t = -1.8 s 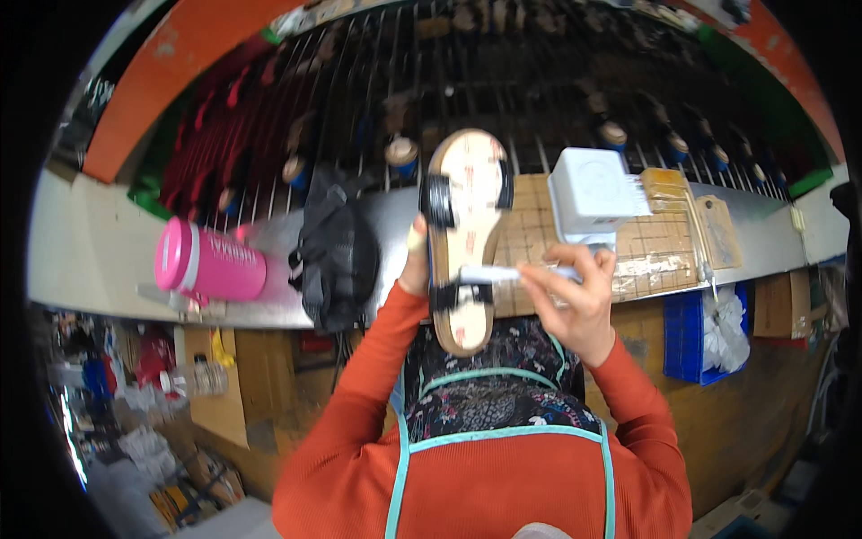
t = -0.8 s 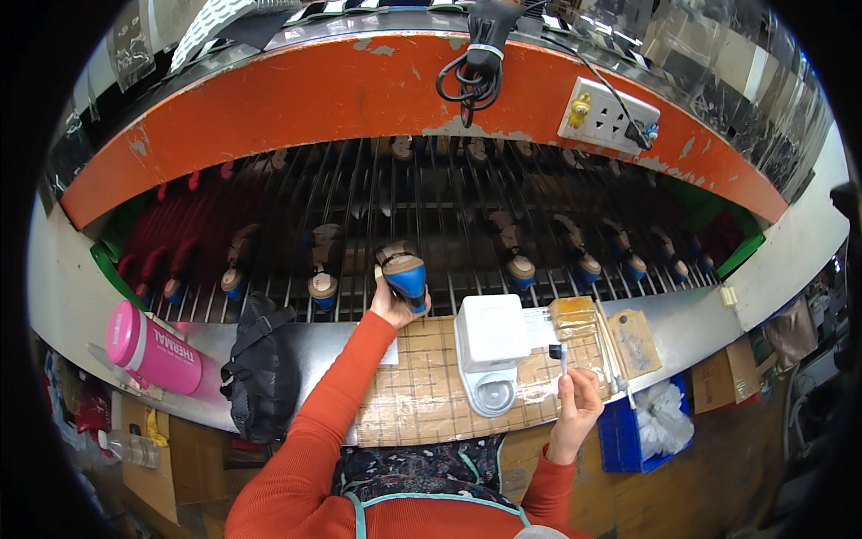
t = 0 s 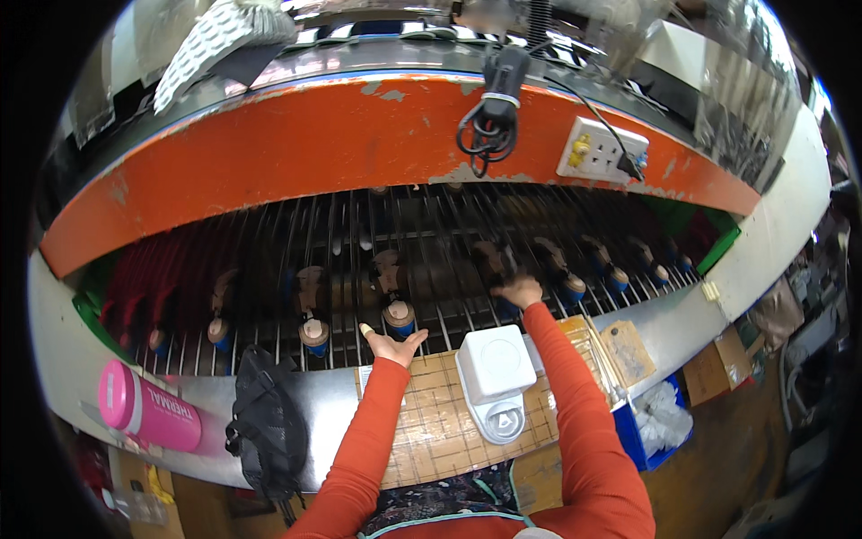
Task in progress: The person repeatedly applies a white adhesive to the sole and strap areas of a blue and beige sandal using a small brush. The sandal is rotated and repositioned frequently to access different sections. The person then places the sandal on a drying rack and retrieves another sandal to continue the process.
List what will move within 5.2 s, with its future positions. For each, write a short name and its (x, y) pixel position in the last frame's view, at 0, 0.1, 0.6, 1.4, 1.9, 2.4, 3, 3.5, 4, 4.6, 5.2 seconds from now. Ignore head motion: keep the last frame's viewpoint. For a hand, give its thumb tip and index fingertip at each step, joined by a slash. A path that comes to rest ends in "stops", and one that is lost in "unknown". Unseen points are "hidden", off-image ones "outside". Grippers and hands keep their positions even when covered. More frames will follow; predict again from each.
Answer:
small white glue brush: (513, 267) (525, 247) (553, 348) (528, 421) (526, 430) (476, 433) (473, 409) (475, 425) (478, 434) (461, 424) (451, 431)
black-strapped sandal on blue last: (498, 274) (507, 277) (436, 405) (312, 455) (400, 458) (434, 450) (422, 460) (425, 463) (425, 449) (410, 444) (395, 436)
left hand: (356, 320)/(389, 334) (357, 311)/(388, 331) (429, 429)/(465, 389) (364, 453)/(273, 410) (392, 441)/(364, 398) (434, 434)/(423, 424) (423, 443)/(418, 439) (421, 440)/(419, 437) (417, 422)/(415, 420) (404, 420)/(409, 423) (385, 410)/(387, 414)
right hand: (492, 292)/(521, 270) (499, 269)/(531, 253) (498, 429)/(526, 383) (540, 424)/(541, 422) (536, 431)/(531, 437) (483, 443)/(484, 429) (488, 420)/(491, 406) (493, 429)/(492, 418) (495, 437)/(495, 424) (481, 436)/(484, 425) (466, 439)/(467, 424)

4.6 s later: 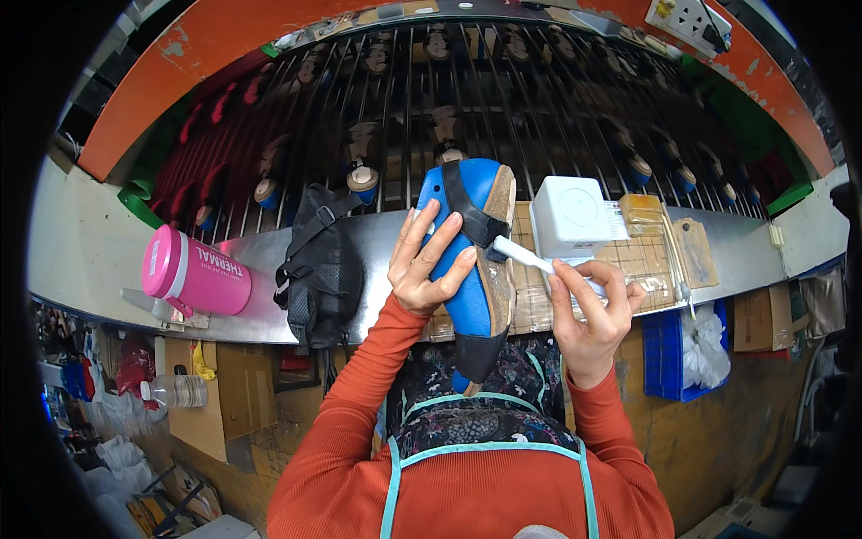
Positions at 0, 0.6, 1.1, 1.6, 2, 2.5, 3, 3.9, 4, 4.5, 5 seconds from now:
small white glue brush: (532, 260) (519, 268) (519, 289) (543, 265) (512, 295) (512, 274) (514, 284) (520, 295) (520, 291) (521, 270) (531, 275)
black-strapped sandal on blue last: (474, 272) (460, 259) (461, 248) (463, 242) (443, 237) (438, 236) (446, 222) (450, 225) (450, 229) (442, 224) (474, 228)
left hand: (469, 252)/(475, 249) (450, 237)/(454, 234) (453, 226)/(446, 216) (450, 215)/(442, 202) (429, 213)/(424, 194) (429, 214)/(426, 194) (430, 200)/(428, 172) (429, 218)/(426, 179) (428, 218)/(426, 179) (424, 214)/(423, 179) (454, 223)/(449, 180)
right hand: (551, 279)/(558, 262) (535, 280)/(538, 263) (533, 302)/(537, 285) (546, 280)/(551, 268) (525, 308)/(527, 295) (522, 288)/(528, 271) (522, 297)/(528, 281) (532, 310)/(532, 297) (533, 305)/(532, 294) (534, 288)/(540, 274) (535, 287)/(540, 271)

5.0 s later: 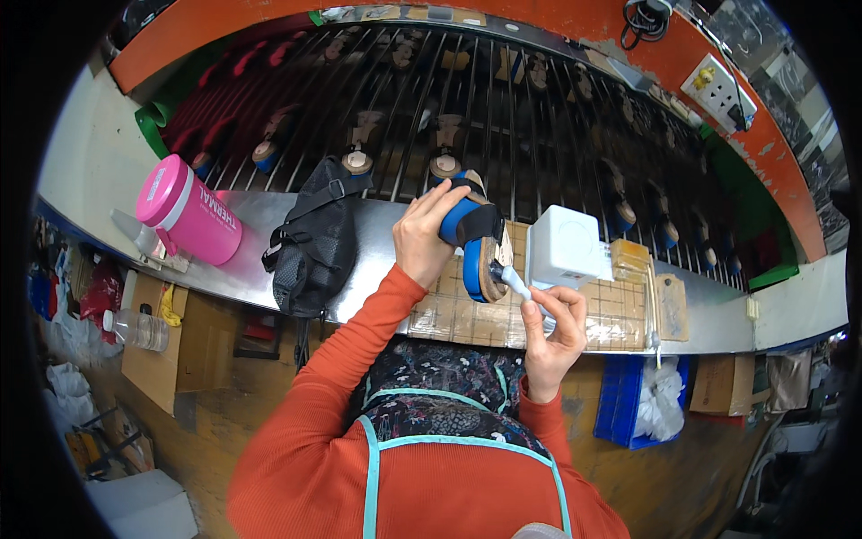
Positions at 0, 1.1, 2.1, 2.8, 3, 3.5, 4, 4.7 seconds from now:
small white glue brush: (523, 290) (508, 289) (560, 329) (570, 329) (565, 335) (523, 303) (510, 267) (511, 289)
black-strapped sandal on blue last: (475, 236) (471, 296) (468, 313) (395, 278) (405, 281) (481, 296) (464, 303) (472, 295)
left hand: (457, 227)/(465, 186) (456, 364)/(479, 324) (440, 371)/(480, 338) (365, 228)/(444, 240) (375, 232)/(445, 246) (457, 256)/(494, 275) (457, 288)/(466, 290) (456, 249)/(488, 268)
right hand: (524, 302)/(531, 288) (509, 295)/(513, 283) (560, 332)/(565, 327) (581, 331)/(582, 334) (573, 336)/(567, 343) (533, 318)/(542, 304) (523, 287)/(529, 273) (527, 301)/(533, 287)

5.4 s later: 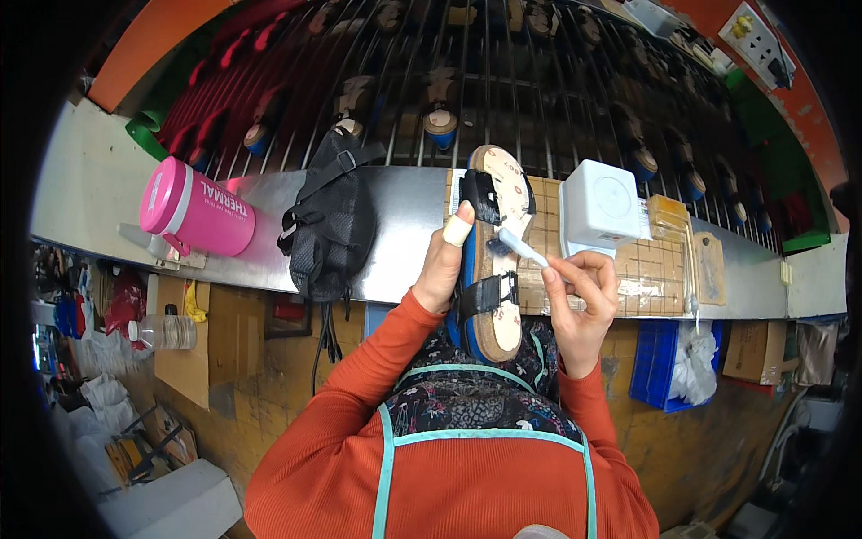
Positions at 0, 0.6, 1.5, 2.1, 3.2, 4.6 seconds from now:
small white glue brush: (529, 252) (525, 249) (533, 278) (520, 290) (519, 283) (492, 304)
black-strapped sandal on blue last: (489, 253) (484, 245) (489, 213) (459, 222) (475, 242) (467, 229)
left hand: (460, 200)/(503, 219) (458, 198)/(492, 211) (467, 157)/(496, 172) (432, 168)/(459, 183) (463, 166)/(503, 192) (418, 179)/(478, 185)
right hand: (543, 274)/(551, 258) (540, 266)/(547, 250) (551, 283)/(556, 269) (534, 301)/(538, 288) (535, 290)/(536, 273) (519, 309)/(521, 293)

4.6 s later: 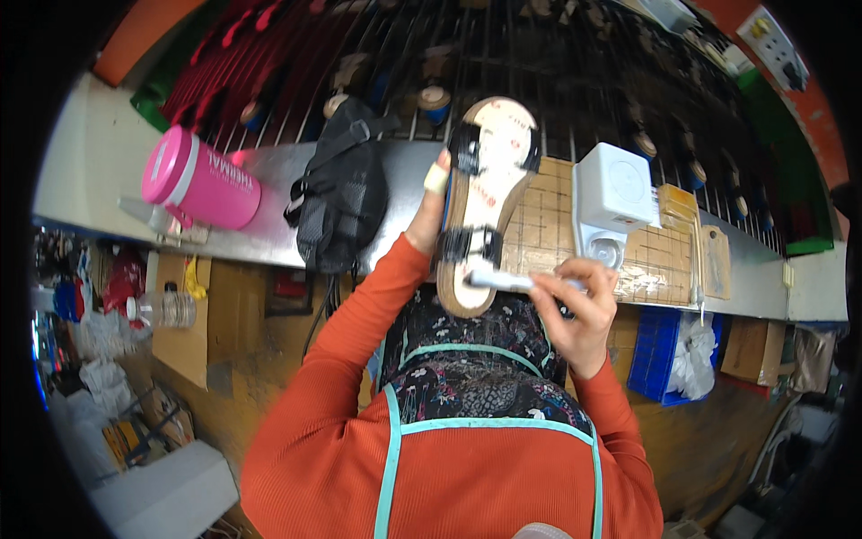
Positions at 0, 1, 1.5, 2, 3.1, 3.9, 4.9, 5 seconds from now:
small white glue brush: (509, 282) (561, 234) (566, 171) (646, 243) (662, 278) (655, 153) (691, 139) (712, 148)
black-strapped sandal on blue last: (485, 205) (480, 198) (493, 216) (456, 182) (521, 114) (501, 100) (533, 93) (533, 93)
black-strapped sandal on blue last: (636, 128) (636, 128) (636, 128) (636, 128) (636, 128) (636, 128) (666, 139) (682, 130)
left hand: (437, 151)/(496, 162) (477, 157)/(478, 172) (495, 184)/(481, 187) (446, 161)/(503, 160) (501, 110)/(538, 124) (478, 102)/(512, 106) (489, 97)/(515, 137) (490, 83)/(506, 115)
right hand: (536, 288)/(540, 271) (546, 252)/(547, 244) (503, 206)/(547, 171) (601, 263)/(617, 261) (664, 275)/(659, 272) (632, 138)/(640, 152) (668, 125)/(674, 137) (688, 135)/(696, 150)

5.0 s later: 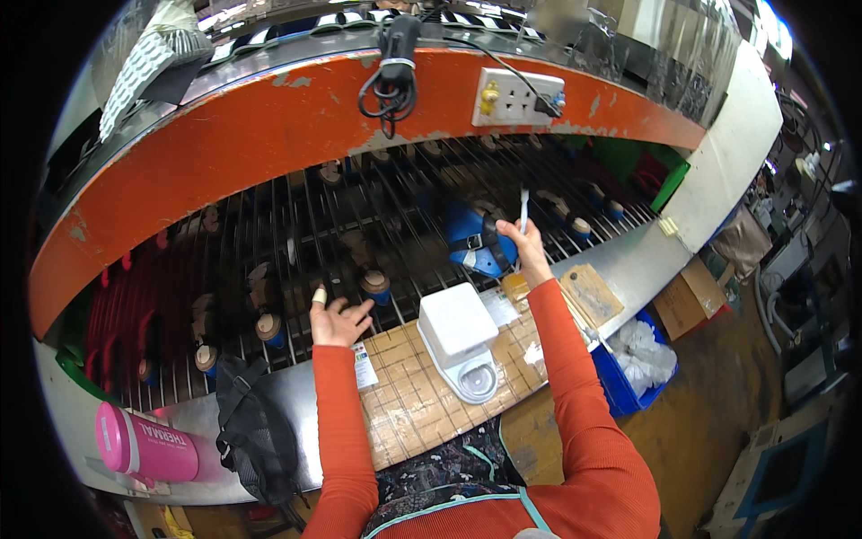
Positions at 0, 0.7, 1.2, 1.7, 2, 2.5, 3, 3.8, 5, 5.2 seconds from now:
small white glue brush: (524, 216) (518, 377) (505, 377) (505, 382) (472, 374) (427, 366) (425, 374) (430, 380) (413, 399) (420, 406)
black-strapped sandal on blue last: (480, 239) (358, 450) (332, 453) (380, 439) (414, 415) (405, 424) (399, 425) (384, 420) (368, 416) hidden
left hand: (320, 286)/(349, 300) (410, 475)/(351, 390) (302, 437)/(320, 374) (360, 412)/(336, 380) (402, 399)/(389, 383) (388, 411)/(383, 398) (385, 414)/(377, 400) (375, 404)/(366, 395) (357, 403)/(354, 399) unknown
right hand: (497, 223)/(513, 227) (524, 379)/(523, 378) (510, 378)/(511, 375) (511, 383)/(508, 384) (486, 385)/(487, 370) (436, 375)/(436, 359) (438, 379)/(433, 366) (439, 382)/(434, 368) (430, 405)/(427, 390) (437, 409)/(432, 397)

